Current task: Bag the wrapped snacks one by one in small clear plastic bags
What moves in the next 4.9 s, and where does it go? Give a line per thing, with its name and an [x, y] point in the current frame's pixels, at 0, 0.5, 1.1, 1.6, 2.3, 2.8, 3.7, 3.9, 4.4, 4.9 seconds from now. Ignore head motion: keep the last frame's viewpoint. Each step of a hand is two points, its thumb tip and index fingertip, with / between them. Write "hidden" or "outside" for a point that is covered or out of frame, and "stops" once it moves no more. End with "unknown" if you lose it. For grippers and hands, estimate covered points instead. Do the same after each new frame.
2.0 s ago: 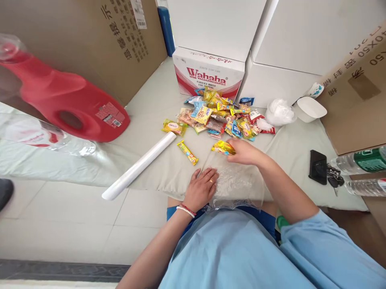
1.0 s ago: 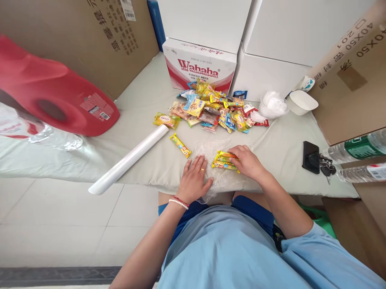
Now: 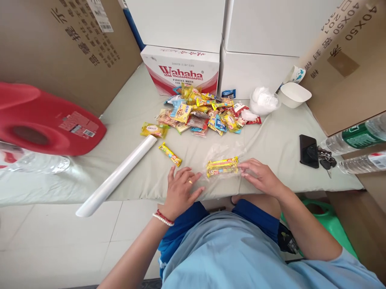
bunch of yellow snack sticks: [223, 167] [223, 167] [224, 168] [212, 168] [213, 167] [218, 167] [225, 171] [216, 165] [215, 166] [211, 170]
clear plastic bag: [221, 167] [219, 161] [221, 165] [210, 164] [209, 167] [219, 166] [225, 170] [217, 164] [213, 164] [209, 168]
left hand: [200, 186]/[201, 176] [201, 189]/[209, 181] [212, 169]/[219, 162] [206, 160]/[196, 134] [204, 167]/[200, 160] [218, 172]/[223, 167] [218, 179]/[226, 167] [219, 180]/[225, 166] [214, 164]/[204, 153] [195, 163]/[194, 160]
right hand: [242, 174]/[234, 168] [239, 153]/[230, 147] [217, 157]/[216, 159] [219, 176]/[222, 186] [219, 172]/[214, 177] [226, 177]/[221, 182] [241, 170]/[238, 170] [226, 164]/[223, 164] [225, 166]/[219, 161] [224, 173]/[214, 171]

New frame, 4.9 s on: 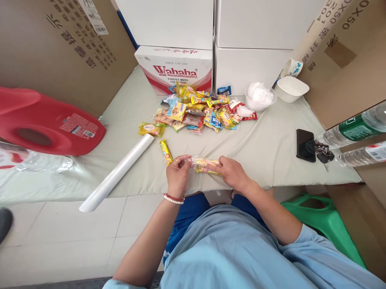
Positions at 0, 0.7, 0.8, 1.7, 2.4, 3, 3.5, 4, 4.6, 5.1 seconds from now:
bunch of yellow snack sticks: [206, 166] [212, 166] [211, 165] [219, 164] [268, 117] [275, 102] [279, 93] [282, 96] stops
clear plastic bag: [204, 164] [213, 163] [211, 162] [219, 161] [268, 116] [274, 101] [278, 92] [282, 96] stops
small wad of plastic bags: [244, 112] [244, 112] [244, 112] [244, 112] [244, 112] [244, 112] [244, 112] [243, 110] [219, 153] [212, 156]
left hand: [190, 159]/[190, 157] [213, 178]/[219, 165] [214, 180]/[219, 165] [217, 172]/[222, 167] [195, 174]/[191, 164] unknown
right hand: [220, 168]/[210, 167] [223, 157]/[218, 157] [218, 159]/[213, 160] [225, 164]/[219, 160] [269, 121]/[271, 116] unknown

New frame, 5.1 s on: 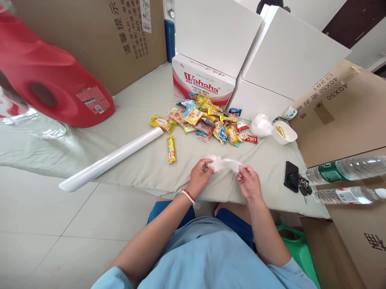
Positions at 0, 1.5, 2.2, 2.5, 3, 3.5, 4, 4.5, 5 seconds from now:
small wad of plastic bags: [216, 165] [211, 155] [211, 155] [211, 155] [211, 155] [211, 155] [211, 155] [209, 154] [236, 152]
clear plastic bag: [232, 165] [210, 184] [219, 180] [220, 180] [215, 179] [207, 193] [224, 191] [216, 193] [215, 195]
left hand: [215, 168]/[214, 160] [211, 170]/[205, 171] [198, 179]/[194, 179] [223, 182]/[226, 192] [222, 187]/[222, 192] unknown
right hand: [240, 167]/[241, 170] [218, 185]/[218, 180] [248, 175]/[248, 179] [235, 200]/[227, 197] [232, 176]/[235, 164] [241, 178]/[239, 179] [242, 168]/[245, 169] [213, 157]/[211, 149] [225, 133]/[224, 127]

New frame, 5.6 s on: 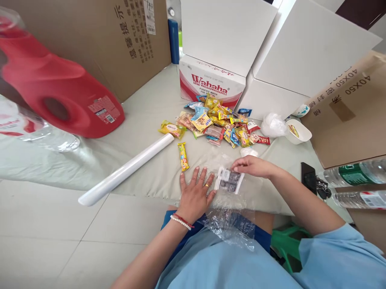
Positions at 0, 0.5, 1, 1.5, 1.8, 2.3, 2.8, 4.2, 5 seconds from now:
clear plastic bag: [230, 205] [231, 195] [228, 188] [228, 192] [228, 191] [229, 190] [226, 195] [226, 189] [226, 182]
white and dark snack packet: [229, 181] [226, 182] [226, 182] [226, 182] [226, 182] [226, 182] [228, 191] [242, 180] hidden
red-edged brown snack packet: [214, 132] [214, 132] [212, 133] [215, 152] [220, 148] [237, 156] [227, 185] [242, 178] [222, 185]
left hand: [214, 190]/[215, 175] [214, 189]/[214, 174] [217, 195]/[211, 174] [217, 196]/[213, 174] [219, 197]/[212, 174] [219, 196]/[210, 173] [217, 197]/[211, 173] [221, 196]/[208, 172] [218, 201]/[206, 177]
right hand: [233, 165]/[232, 167] [219, 132]/[217, 131] [215, 135]/[216, 133] [211, 153]/[218, 143] [221, 155]/[219, 142] [236, 163]/[230, 153] [226, 192]/[220, 183] [238, 186]/[239, 171] [220, 195]/[222, 176]

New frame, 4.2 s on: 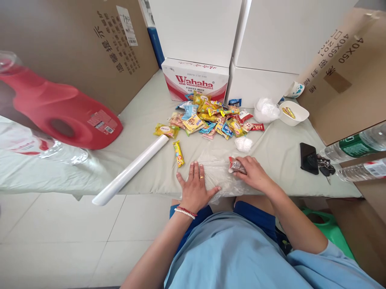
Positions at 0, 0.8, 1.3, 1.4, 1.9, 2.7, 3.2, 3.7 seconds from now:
clear plastic bag: [223, 178] [223, 171] [225, 173] [224, 172] [221, 164] [220, 174] [217, 174] [216, 176]
red-edged brown snack packet: [236, 165] [218, 175] [223, 175] [223, 175] [223, 175] [219, 175] stops
left hand: [219, 185]/[204, 165] [216, 190]/[203, 169] [192, 190]/[199, 189] [195, 177]/[197, 180] [192, 173]/[195, 166] [208, 173]/[213, 167] [206, 166]/[211, 168] [205, 174]/[202, 168]
right hand: [234, 173]/[233, 160] [218, 185]/[217, 166] [242, 195]/[236, 194] [244, 182]/[241, 184] [233, 156]/[229, 148] [225, 178]/[216, 175] [225, 177]/[215, 169] [222, 185]/[213, 178]

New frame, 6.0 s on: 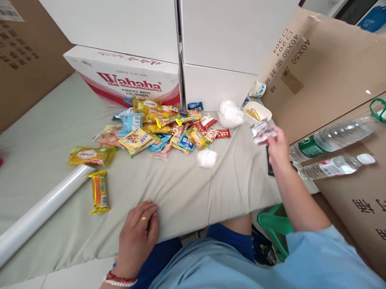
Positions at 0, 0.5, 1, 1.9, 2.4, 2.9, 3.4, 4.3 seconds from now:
small wad of plastic bags: [207, 158] [207, 158] [205, 159] [190, 187] [177, 203] [206, 142] [202, 146] [202, 146]
clear plastic bag: [236, 140] [258, 114] [259, 118] stops
red-edged brown snack packet: [237, 141] [258, 115] [259, 119] stops
clear plastic bag: hidden hidden hidden hidden hidden [153, 212] [159, 213] [181, 222]
left hand: [158, 213]/[163, 208] [161, 209]/[164, 206] [160, 212]/[164, 209] [193, 208]/[189, 198] [177, 209]/[175, 208] [153, 225]/[151, 224] [142, 223]/[146, 220] [171, 227]/[175, 222]

